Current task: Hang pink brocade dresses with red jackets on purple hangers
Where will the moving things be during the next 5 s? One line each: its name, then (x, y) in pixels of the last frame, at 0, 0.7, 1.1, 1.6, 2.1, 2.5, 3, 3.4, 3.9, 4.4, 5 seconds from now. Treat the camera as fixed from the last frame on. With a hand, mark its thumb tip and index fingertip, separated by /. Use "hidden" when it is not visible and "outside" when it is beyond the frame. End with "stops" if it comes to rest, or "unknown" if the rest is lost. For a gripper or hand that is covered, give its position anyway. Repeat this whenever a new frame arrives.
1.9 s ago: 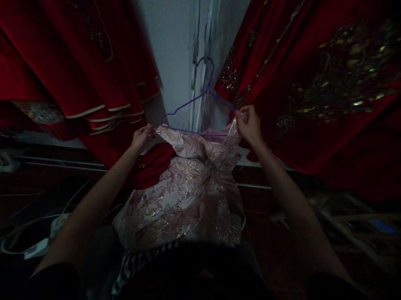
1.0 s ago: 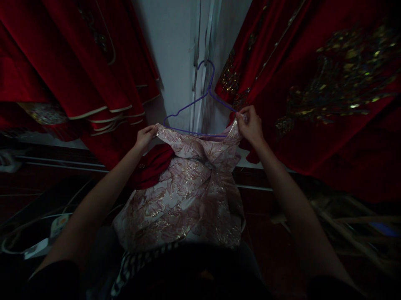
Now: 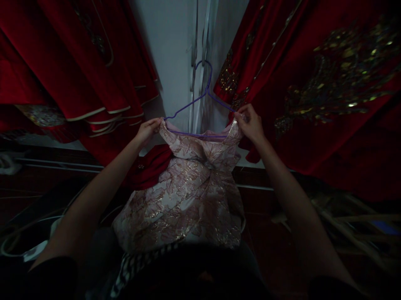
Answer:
purple plastic hanger: (207, 92) (206, 92) (206, 92) (205, 94) (205, 94) (205, 93) (200, 93) (199, 93) (198, 93) (200, 93) (203, 94)
red jacket with jeweled clasps: (150, 167) (150, 167) (150, 167) (150, 167) (151, 163) (147, 150) (169, 134) (167, 134) (165, 134) (182, 125) (198, 125)
left hand: (162, 122)/(163, 122) (162, 117)/(162, 116) (160, 119)/(159, 120) (172, 114)/(169, 116) (151, 159)/(155, 148) (148, 129)/(146, 133) (192, 95)/(187, 97) unknown
right hand: (236, 114)/(236, 110) (234, 114)/(234, 111) (234, 113)/(234, 111) (232, 115)/(231, 113) (231, 115)/(233, 116) (232, 113)/(234, 116) (225, 112)/(226, 120) (198, 108)/(190, 115) (193, 112)/(191, 123) (233, 119)/(233, 117) (245, 132)/(246, 123)

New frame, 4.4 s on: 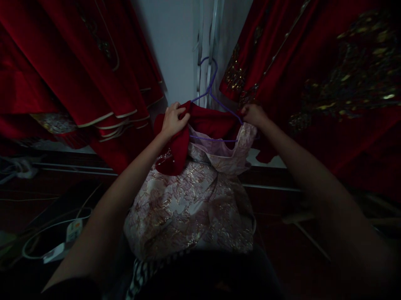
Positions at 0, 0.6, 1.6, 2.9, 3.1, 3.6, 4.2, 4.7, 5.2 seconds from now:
red jacket with jeweled clasps: (191, 127) (207, 127) (206, 131) stops
left hand: (190, 114)/(187, 119) (195, 118)/(192, 119) (193, 120)/(191, 121) (203, 143)/(199, 142) (202, 144)/(199, 142) (204, 145)/(204, 144) (208, 144)/(208, 143) (209, 144)/(208, 145) (208, 147)/(207, 142)
right hand: (241, 118)/(241, 115) (256, 132)/(257, 122) (215, 125)/(217, 133) (211, 139)/(209, 134) (210, 140)/(209, 135) (208, 141)/(209, 137) (211, 141)/(210, 135) (212, 142)/(211, 136) (210, 148)/(212, 135)

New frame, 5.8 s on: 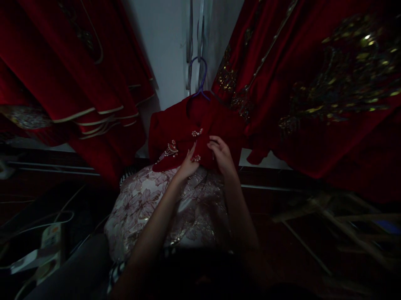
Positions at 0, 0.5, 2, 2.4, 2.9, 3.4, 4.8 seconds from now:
left hand: (205, 159)/(204, 145) (200, 159)/(200, 163) (177, 154)/(171, 148) (174, 147)/(169, 143) (172, 143)/(174, 141) (174, 146)/(173, 143) (174, 165)/(168, 158)
right hand: (208, 146)/(208, 139) (205, 152)/(200, 144) (192, 173)/(194, 165) (187, 170)/(188, 164) (176, 145)/(178, 143) (176, 143)/(177, 142) (199, 168)/(195, 165)

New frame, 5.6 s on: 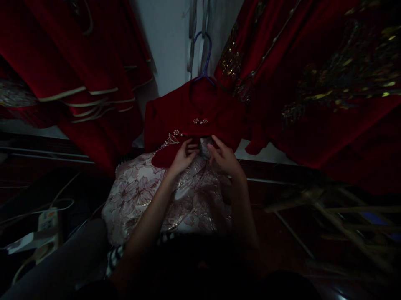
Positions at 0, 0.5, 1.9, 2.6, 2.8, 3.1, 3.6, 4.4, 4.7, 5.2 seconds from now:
left hand: (198, 151)/(195, 140) (192, 145)/(189, 142) (181, 160)/(183, 155) (180, 154)/(180, 152) (181, 155)/(180, 154) (182, 156)/(180, 156) (181, 156)/(179, 155) stops
right hand: (209, 146)/(209, 136) (207, 163)/(207, 168) (193, 153)/(194, 150) (188, 155)/(191, 151) (188, 151)/(192, 148) (186, 153)/(190, 148) (185, 153)/(188, 147) (185, 153)/(184, 149) stops

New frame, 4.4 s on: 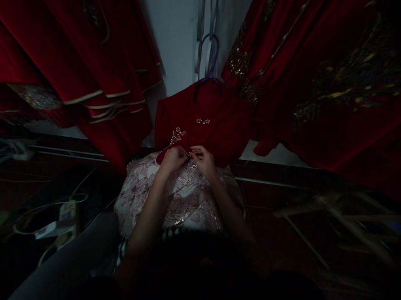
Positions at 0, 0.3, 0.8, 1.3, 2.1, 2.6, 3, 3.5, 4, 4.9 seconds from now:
right hand: (191, 153)/(191, 149) (191, 153)/(190, 150) (190, 154)/(189, 151) (189, 155)/(187, 153) (190, 155)/(190, 151) (194, 150)/(193, 147) (189, 158)/(191, 151) (188, 162)/(190, 155) (189, 161)/(191, 154) (191, 159)/(191, 154)

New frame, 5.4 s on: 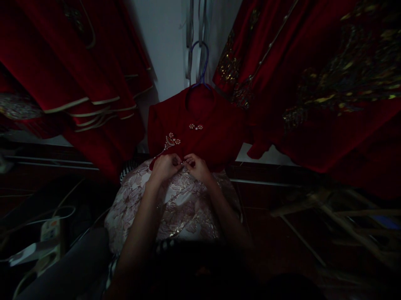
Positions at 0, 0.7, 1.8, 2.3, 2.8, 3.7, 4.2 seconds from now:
left hand: (182, 165)/(180, 164) (184, 165)/(181, 157) (176, 141)/(176, 140) (185, 143)/(184, 142) (198, 133)/(197, 127) (198, 127)/(198, 126) (197, 128)/(194, 126)
right hand: (185, 164)/(184, 160) (186, 164)/(185, 160) (188, 169)/(186, 165) (190, 172)/(187, 169) stops

